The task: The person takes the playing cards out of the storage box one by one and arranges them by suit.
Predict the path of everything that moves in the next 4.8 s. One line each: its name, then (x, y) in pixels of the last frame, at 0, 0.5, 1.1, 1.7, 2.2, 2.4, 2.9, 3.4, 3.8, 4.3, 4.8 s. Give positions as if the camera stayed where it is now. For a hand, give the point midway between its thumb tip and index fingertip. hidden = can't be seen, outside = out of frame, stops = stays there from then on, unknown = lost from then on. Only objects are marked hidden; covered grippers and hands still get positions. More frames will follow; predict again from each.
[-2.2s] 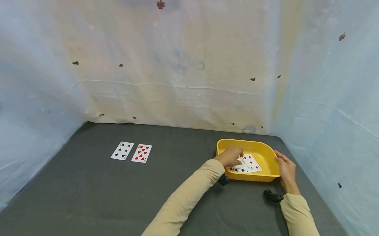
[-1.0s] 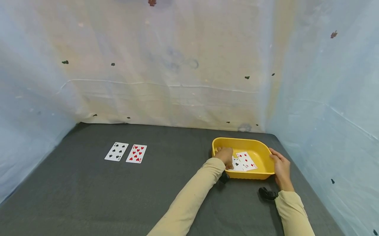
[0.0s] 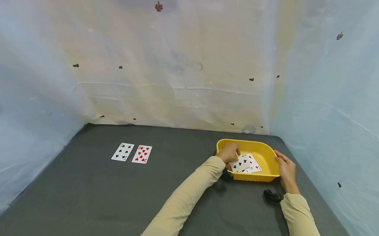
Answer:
three of clubs playing card: (240, 164) (241, 159) (240, 153) (235, 145) (228, 143) (223, 142) (205, 142) (188, 139) (177, 141) (168, 145) (166, 152)
left hand: (236, 158) (237, 154) (234, 150) (229, 143) (221, 141) (215, 141) (197, 140) (180, 138) (168, 140) (160, 145) (159, 151)

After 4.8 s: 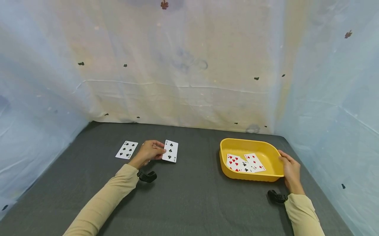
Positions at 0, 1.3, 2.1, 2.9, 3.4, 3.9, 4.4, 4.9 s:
left hand: (162, 150) (161, 156) (164, 151) (182, 147) (196, 145) (212, 143) (225, 140) (238, 142)

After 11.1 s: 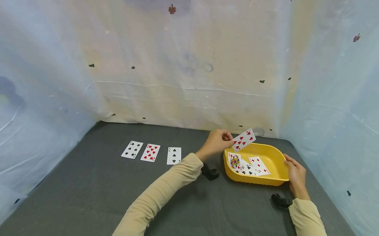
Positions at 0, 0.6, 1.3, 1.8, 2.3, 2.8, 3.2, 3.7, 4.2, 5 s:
seven of hearts playing card: (243, 140) (228, 134) (201, 134) (184, 138) (171, 144) (158, 155) (149, 161) (142, 171) (141, 175) (141, 175)
left hand: (231, 143) (217, 140) (190, 141) (173, 144) (158, 150) (146, 160) (137, 167) (131, 177) (130, 180) (130, 181)

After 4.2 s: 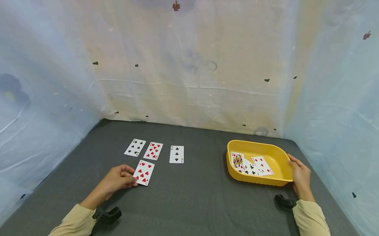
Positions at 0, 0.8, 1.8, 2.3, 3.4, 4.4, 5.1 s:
left hand: (132, 178) (133, 179) (140, 172) (158, 165) (193, 159) (224, 151) (243, 150)

